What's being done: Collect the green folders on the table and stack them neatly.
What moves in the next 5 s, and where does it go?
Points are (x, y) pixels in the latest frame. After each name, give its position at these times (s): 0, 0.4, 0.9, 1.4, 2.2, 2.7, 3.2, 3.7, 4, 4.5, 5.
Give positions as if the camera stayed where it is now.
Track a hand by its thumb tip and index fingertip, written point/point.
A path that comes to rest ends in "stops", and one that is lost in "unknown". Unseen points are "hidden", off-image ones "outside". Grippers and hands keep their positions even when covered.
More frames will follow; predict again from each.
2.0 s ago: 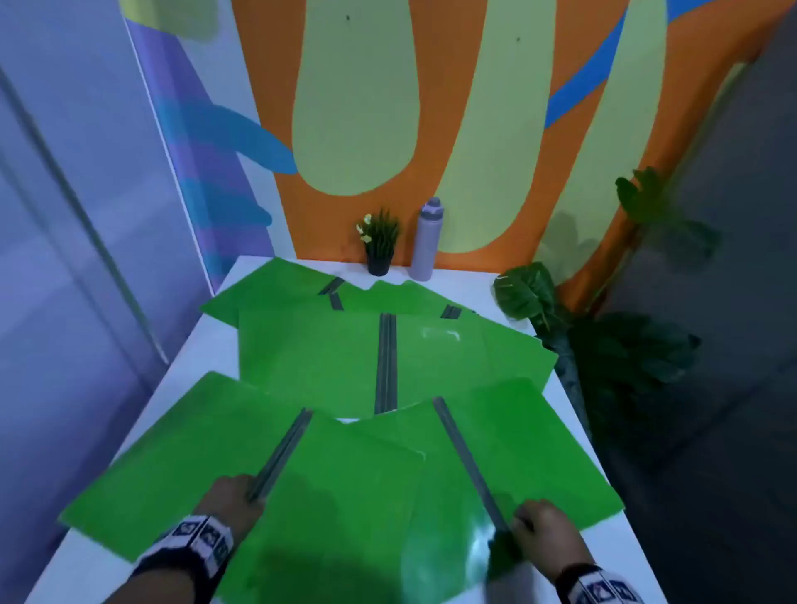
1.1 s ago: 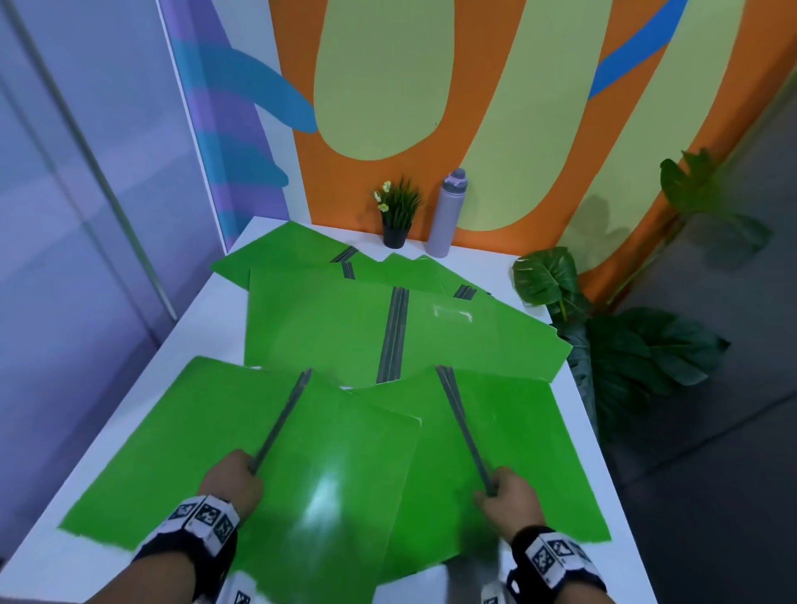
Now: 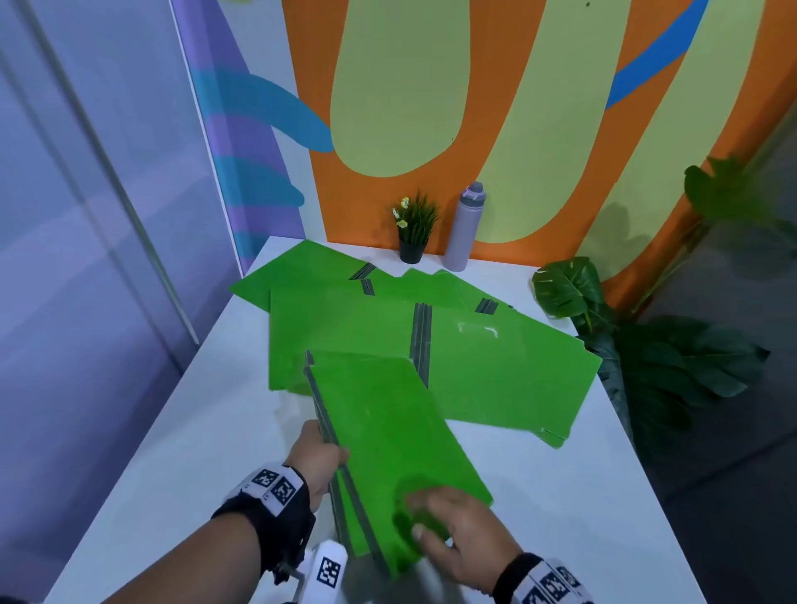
green folder with grey spine: (396, 448) (379, 419) (332, 379) (335, 414) (427, 472) (443, 473) (449, 484) (457, 436) (455, 388) (468, 455) (445, 466)
green folder with grey spine: (423, 349) (423, 349) (428, 352) (426, 415) (314, 495) (318, 484) (322, 480) (330, 399) (352, 350) hidden hidden
green folder with grey spine: (365, 291) (365, 291) (365, 291) (365, 291) (365, 291) (365, 291) (365, 291) (365, 291) (365, 291) (324, 408) (290, 464)
left hand: (345, 456)/(335, 436) (323, 405)/(312, 386) (275, 377)/(269, 372) (281, 405)/(272, 395) (347, 445)/(336, 437) (282, 480)/(265, 463) (335, 515)/(304, 480) (294, 414)/(301, 421) (303, 390)/(308, 391) (334, 475)/(328, 443) (308, 496)/(275, 507)
right hand: (411, 526)/(401, 501) (442, 440)/(450, 399) (490, 390)/(512, 369) (488, 447)/(496, 415) (479, 448)/(502, 428) (502, 450)/(524, 432) (504, 457)/(526, 442) (518, 433)/(539, 427) (512, 407)/(520, 410) (527, 440)/(550, 431) (500, 448)/(523, 437)

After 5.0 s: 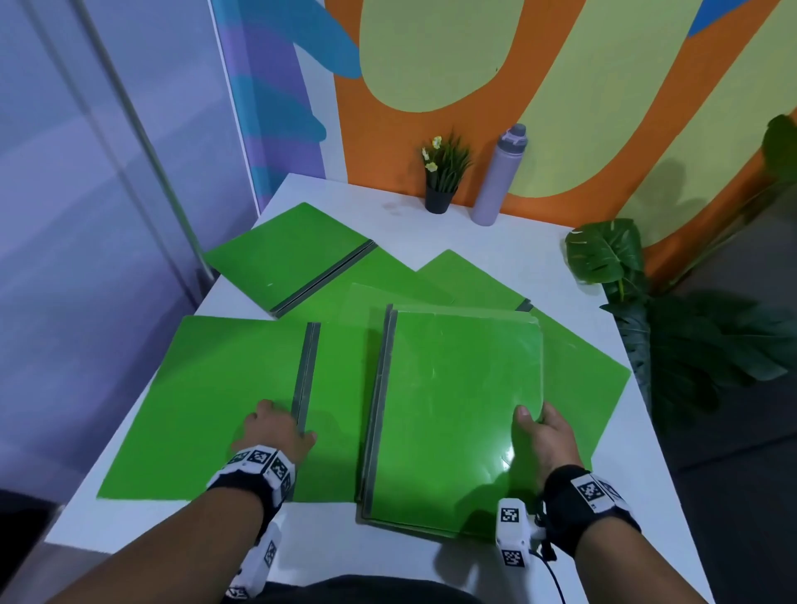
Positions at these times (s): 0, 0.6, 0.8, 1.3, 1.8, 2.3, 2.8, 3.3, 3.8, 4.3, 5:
green folder with grey spine: (456, 421) (457, 376) (453, 339) (357, 373) (351, 413) (366, 408) (359, 384) hidden hidden hidden hidden
green folder with grey spine: (300, 405) (340, 322) (336, 260) hidden hidden hidden hidden hidden hidden hidden hidden
green folder with grey spine: (570, 392) (570, 392) (570, 392) (457, 379) (492, 397) (500, 402) (469, 324) (365, 374) (413, 369) (461, 382) (456, 400)
green folder with grey spine: (324, 278) (324, 278) (324, 278) (324, 278) (324, 278) (324, 278) (324, 278) (324, 278) (324, 278) (336, 277) (324, 391)
left hand: (317, 436)/(285, 443) (281, 327)/(281, 334) (264, 303)/(265, 285) (291, 367)/(288, 362) (288, 408)/(283, 405) (304, 402)/(293, 397) (308, 391)/(299, 392) (335, 370)/(295, 387) (341, 358)/(348, 353) (341, 392)/(342, 362) (328, 398)/(304, 392)
right hand: (516, 410)/(539, 401) (519, 386)/(540, 381) (512, 368)/(531, 366) (450, 389)/(451, 364) (488, 431)/(509, 431) (526, 455)/(528, 455) (543, 326)/(541, 322) (361, 469)/(363, 452) (481, 375)/(496, 365) (535, 391)/(547, 376) (530, 397)/(543, 381)

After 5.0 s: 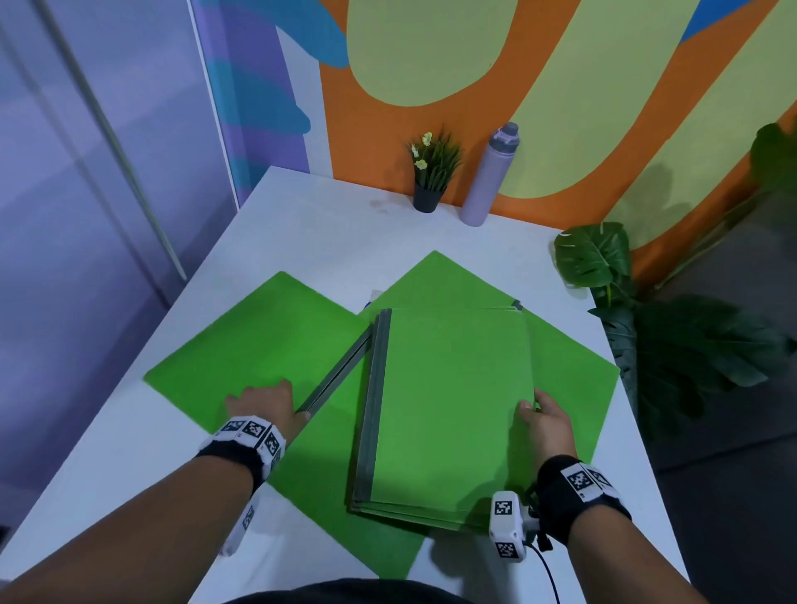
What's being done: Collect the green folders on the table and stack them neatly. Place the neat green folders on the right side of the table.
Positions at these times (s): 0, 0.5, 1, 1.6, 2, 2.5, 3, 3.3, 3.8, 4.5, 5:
green folder with grey spine: (446, 413) (443, 399) (418, 342) (341, 382) (347, 378) (365, 410) (375, 416) (365, 403) hidden hidden hidden
green folder with grey spine: (305, 405) (288, 377) (315, 285) hidden hidden hidden hidden hidden hidden hidden hidden
green folder with grey spine: (548, 361) (548, 361) (548, 361) (487, 348) (481, 370) (483, 383) (490, 405) (506, 376) (358, 413) (346, 384) (387, 381)
left hand: (310, 408)/(284, 402) (268, 371)/(268, 371) (276, 327)/(292, 323) (277, 405)/(271, 388) (273, 407)/(271, 391) (298, 435)/(279, 428) (313, 443)/(296, 438) (302, 431)/(295, 431) (274, 389)/(304, 420) (293, 413)/(288, 395) (311, 393)/(299, 333)
right hand: (522, 407)/(534, 390) (518, 402)/(522, 389) (488, 367)/(478, 352) (453, 401)/(454, 382) (501, 416)/(502, 429) (477, 442)/(505, 431) (472, 460)/(498, 450) (526, 386)/(538, 390) (401, 409)/(384, 399) (426, 410)/(436, 365) (457, 388)/(472, 337)

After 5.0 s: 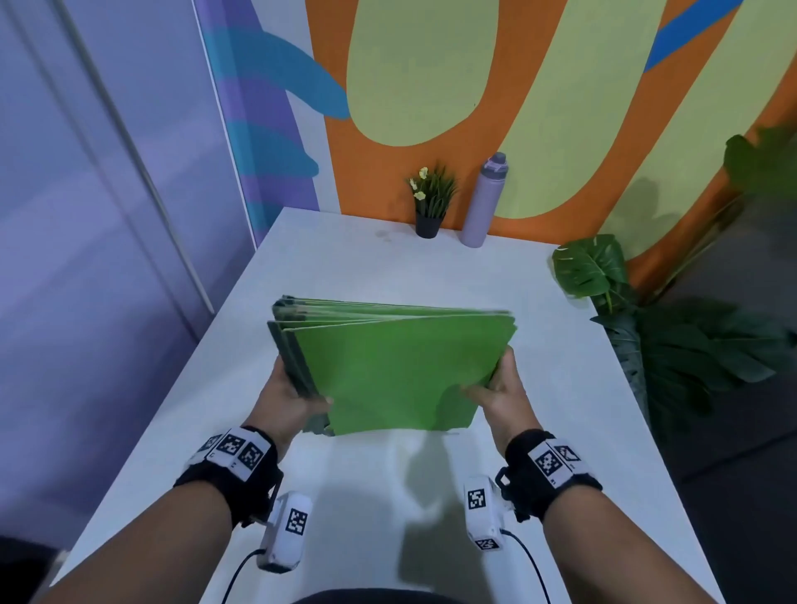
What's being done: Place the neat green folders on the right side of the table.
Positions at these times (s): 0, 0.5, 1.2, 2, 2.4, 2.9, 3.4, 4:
green folder with grey spine: (396, 371) (396, 373) (392, 366) (389, 366) (392, 350) (370, 320) (433, 317) (517, 327)
left hand: (332, 403)/(319, 350) (341, 376)/(305, 310) (340, 349)/(306, 297) (346, 353)/(299, 300) (334, 364)/(323, 339) (317, 338)/(312, 330) (351, 351)/(330, 343) (313, 425)/(291, 380)
right hand: (464, 392)/(474, 344) (474, 374)/(492, 311) (462, 348)/(492, 289) (456, 361)/(467, 335) (468, 357)/(473, 337) (473, 349)/(465, 338) (453, 366)/(446, 361) (513, 356)/(508, 364)

